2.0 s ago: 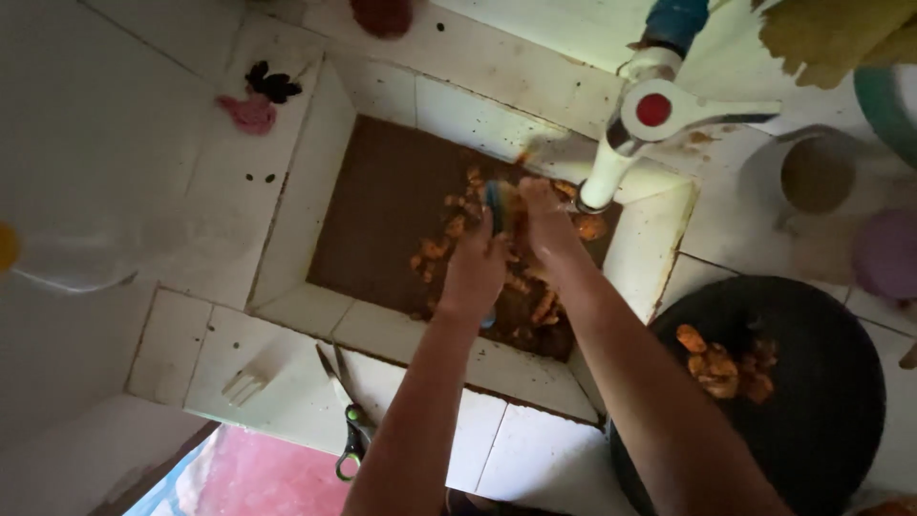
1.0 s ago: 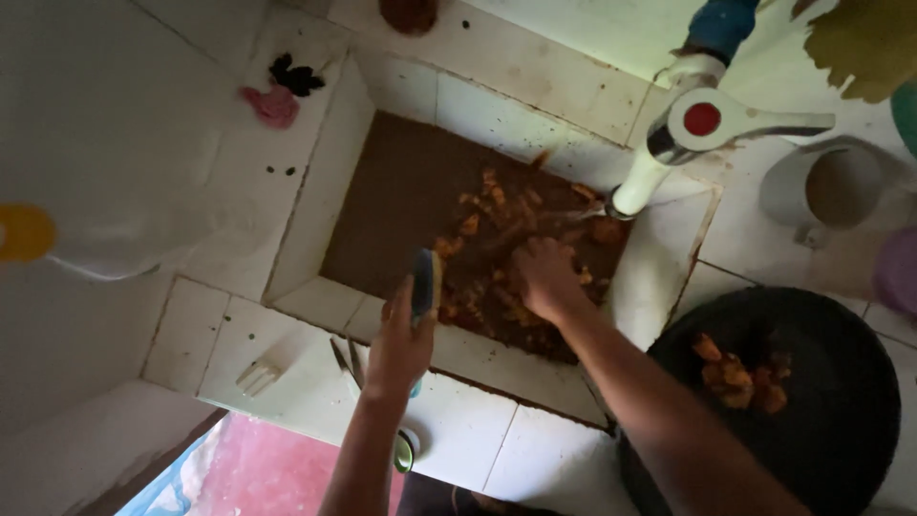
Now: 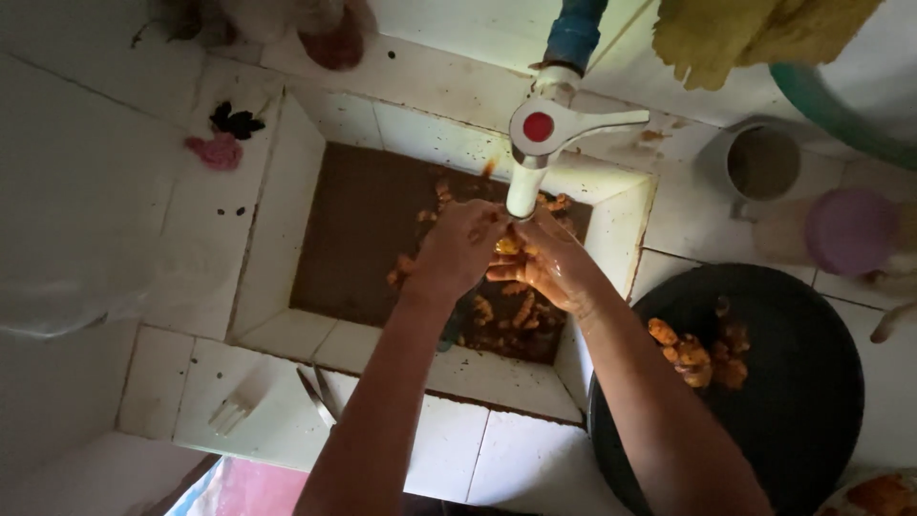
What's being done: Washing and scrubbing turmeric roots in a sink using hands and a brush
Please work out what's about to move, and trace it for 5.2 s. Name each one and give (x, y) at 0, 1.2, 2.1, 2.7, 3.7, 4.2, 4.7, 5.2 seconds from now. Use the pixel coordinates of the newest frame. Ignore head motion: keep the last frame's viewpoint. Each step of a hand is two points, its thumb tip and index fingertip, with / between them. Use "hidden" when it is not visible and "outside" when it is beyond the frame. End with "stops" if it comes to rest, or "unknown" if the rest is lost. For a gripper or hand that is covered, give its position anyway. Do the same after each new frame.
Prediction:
blue scrubbing brush: (449, 334) (449, 334) (459, 271) (470, 245) (425, 301) (443, 304) stops
bunch of orange turmeric roots: (507, 251) (498, 249) (497, 234) (500, 233) (494, 259) (482, 251) (503, 247) (495, 252)
left hand: (497, 227)/(500, 216) (485, 237)/(472, 214) (458, 300)/(450, 264) (472, 276)/(455, 237) (431, 344)/(428, 306) (450, 271)/(435, 249) (496, 211)/(487, 194) (488, 214)/(478, 220)
right hand: (509, 222)/(505, 213) (502, 207)/(494, 213) (487, 250)/(494, 214) (492, 255)/(494, 217) (529, 234)/(536, 215) (485, 230)/(482, 216) (501, 193)/(507, 187) (489, 190)/(500, 188)

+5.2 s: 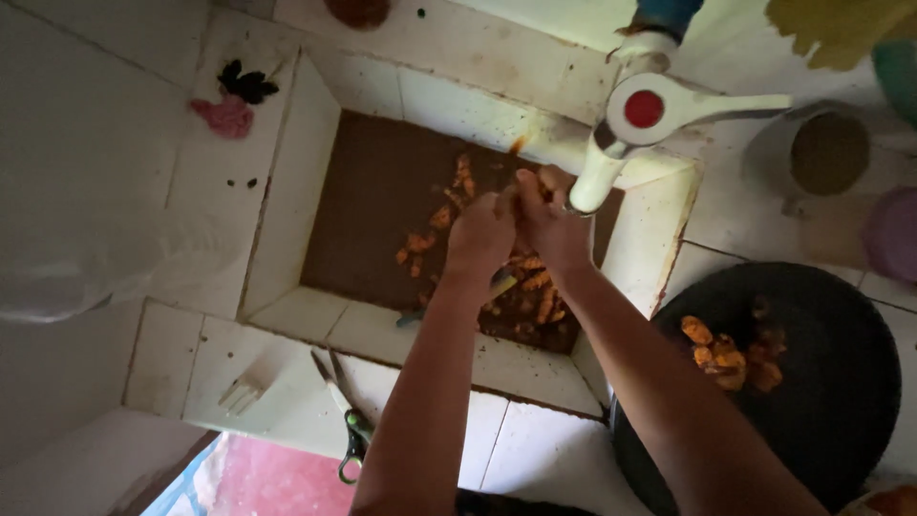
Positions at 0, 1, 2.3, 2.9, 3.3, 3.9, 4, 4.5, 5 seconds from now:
bunch of orange turmeric roots: (519, 236) (493, 263) (491, 272) (536, 263) (530, 256) (528, 272) (527, 270) (475, 247) (511, 274)
left hand: (519, 198)/(504, 203) (417, 231)/(401, 238) (469, 278)/(459, 256) (543, 198)/(544, 208) (518, 171)/(519, 160) (386, 197)/(377, 198) (362, 202)/(347, 211) (430, 201)/(411, 211) (471, 249)/(485, 242)
right hand: (522, 171)/(534, 170) (508, 231)/(524, 227) (476, 237)/(484, 257) (558, 194)/(556, 203) (571, 168)/(558, 165) (533, 218)/(537, 206) (520, 177)/(510, 169) (453, 163)/(444, 180) (550, 207)/(533, 207)

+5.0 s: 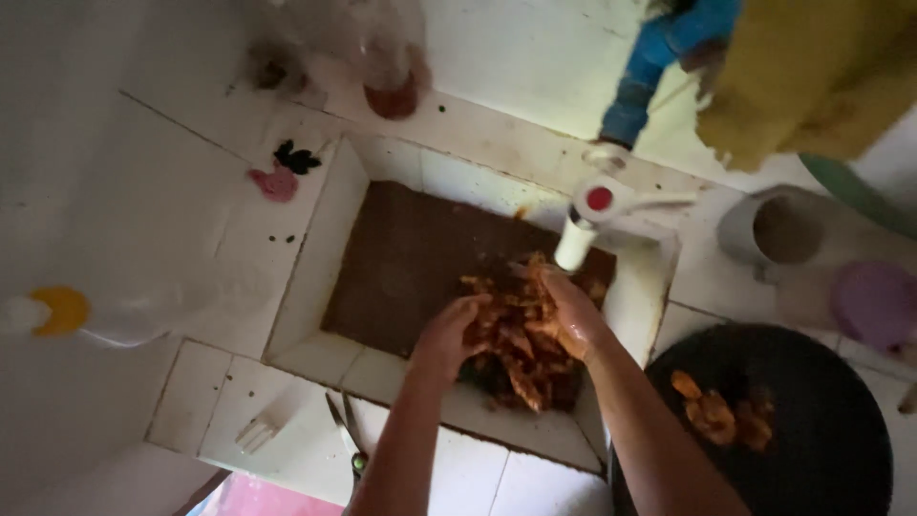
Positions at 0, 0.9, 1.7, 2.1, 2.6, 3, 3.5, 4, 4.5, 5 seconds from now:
bunch of orange turmeric roots: (513, 327) (522, 333) (528, 320) (534, 318) (517, 326) (510, 333) (512, 329) (518, 307) (526, 306) (519, 308)
left hand: (477, 300)/(490, 294) (522, 308)/(511, 285) (521, 243)/(515, 233) (546, 242)/(535, 217) (512, 261)/(495, 276) (424, 288)/(397, 280) (494, 286)/(491, 306) (492, 245)/(517, 277) (509, 264)/(520, 269) (502, 341)/(487, 322)
right hand: (548, 265)/(533, 265) (530, 289)/(517, 308) (549, 258)/(546, 238) (539, 258)/(538, 259) (512, 245)/(521, 262) (532, 294)/(548, 310) (534, 286)/(540, 297) (533, 275)/(524, 279) (542, 307)/(547, 297) (541, 306)/(568, 326)

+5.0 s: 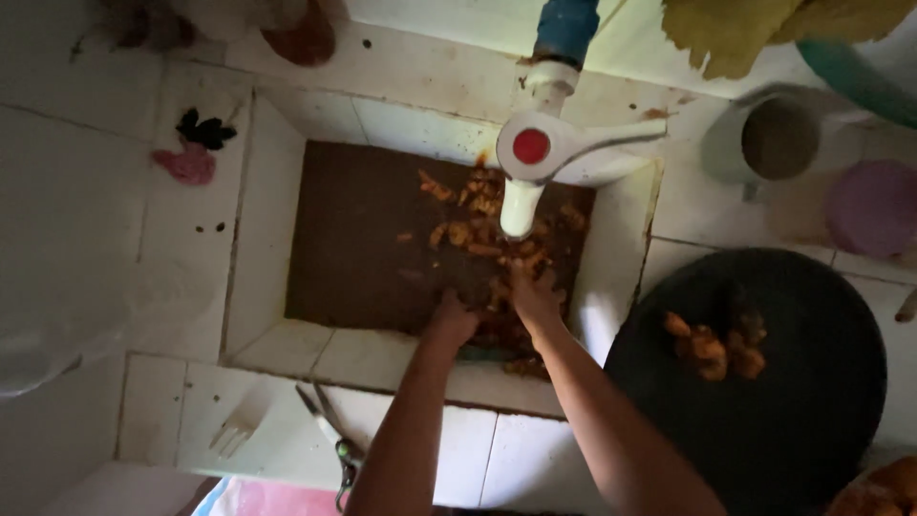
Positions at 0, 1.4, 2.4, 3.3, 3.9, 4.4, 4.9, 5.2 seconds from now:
bunch of orange turmeric roots: (494, 265) (483, 250) (484, 267) (473, 241) (467, 233) (482, 240) (449, 291) (463, 298)
left hand: (481, 302)/(465, 283) (475, 274)/(460, 245) (441, 259)/(415, 273) (451, 265)/(427, 274) (473, 279)/(456, 291) (369, 169)/(342, 172) (447, 298)/(424, 264) (448, 230)/(434, 229)
right hand: (514, 263)/(548, 277) (499, 250)/(500, 253) (534, 261)/(497, 286) (518, 231)/(545, 214) (488, 236)/(483, 217) (501, 198)/(512, 197) (463, 326)/(466, 268) (467, 267)/(483, 252)

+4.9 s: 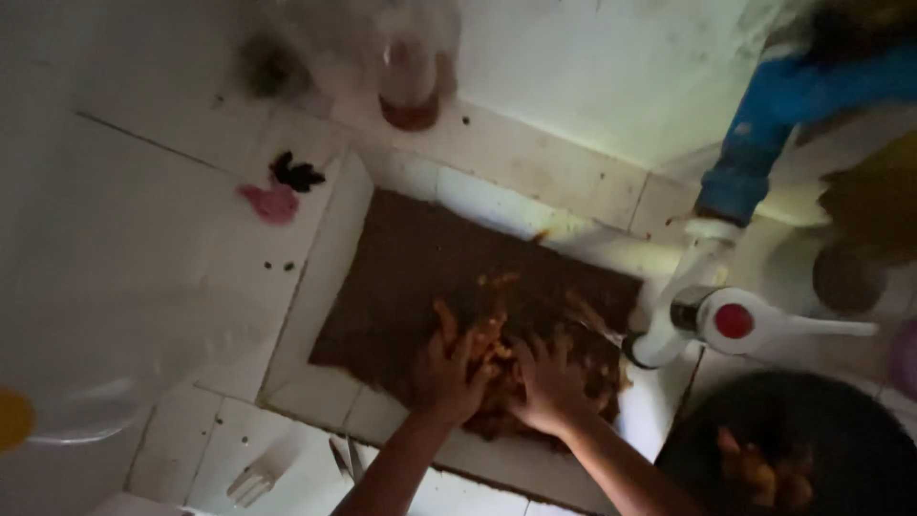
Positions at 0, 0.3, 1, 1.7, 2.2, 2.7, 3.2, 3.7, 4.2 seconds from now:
green and black scissors: (354, 473) (354, 473) (354, 473) (354, 473) (354, 473) (354, 473) (354, 473) outside (222, 455)
bunch of orange turmeric roots: (494, 358) (505, 366) (503, 383) (503, 334) (514, 354) (515, 380) (499, 326) (500, 360) (506, 300)
left hand: (494, 367)/(475, 328) (505, 299)/(486, 293) (492, 352)/(485, 332) (488, 340)/(477, 316) (482, 298)/(452, 313) (515, 424)/(505, 348) (462, 332)/(443, 264) (413, 502)/(409, 484) (232, 456)/(223, 454)
right hand: (502, 396)/(514, 337) (511, 334)/(525, 320) (504, 343)/(499, 331) (506, 336)/(501, 273) (525, 277)/(537, 284) (514, 410)/(528, 328) (486, 271)/(499, 250) (494, 396)/(501, 349) (484, 284)/(505, 278)

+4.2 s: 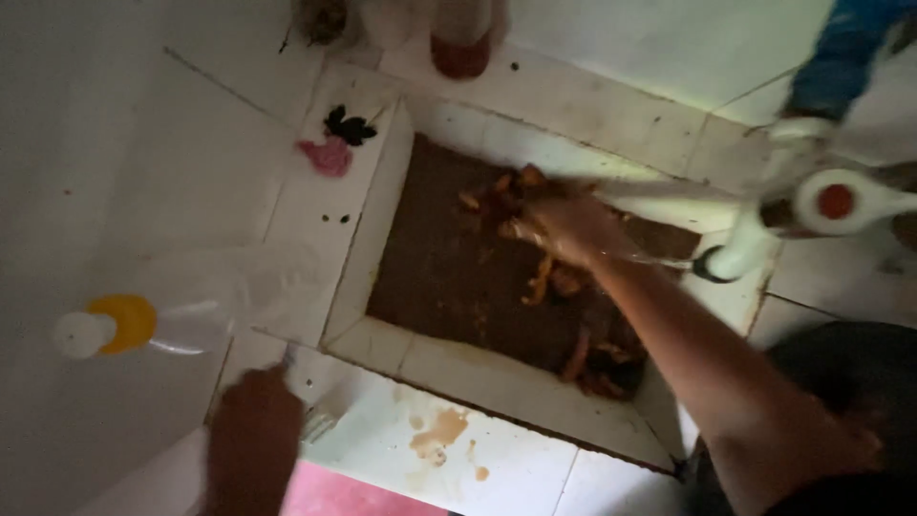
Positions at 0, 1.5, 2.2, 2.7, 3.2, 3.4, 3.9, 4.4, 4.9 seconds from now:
green and black scissors: (279, 394) (264, 375) stops
bunch of orange turmeric roots: (542, 251) (552, 323) (573, 303) (540, 325) (530, 275) (539, 281) (559, 306) (572, 318) (593, 304)
left hand: (289, 395)/(280, 394) (552, 318)/(546, 260) (484, 254)/(437, 247) (550, 340)/(516, 286) (511, 265)/(487, 247) (517, 283)/(495, 276) (496, 266)/(456, 270) (553, 255)/(541, 245) (535, 198)/(493, 201)
right hand: (519, 234)/(539, 229) (556, 293)/(573, 267) (620, 259)/(601, 246) (525, 370)/(583, 320) (533, 271)/(554, 239) (532, 260)/(546, 232) (571, 251)/(567, 251) (587, 256)/(587, 267) (609, 224)/(609, 226)

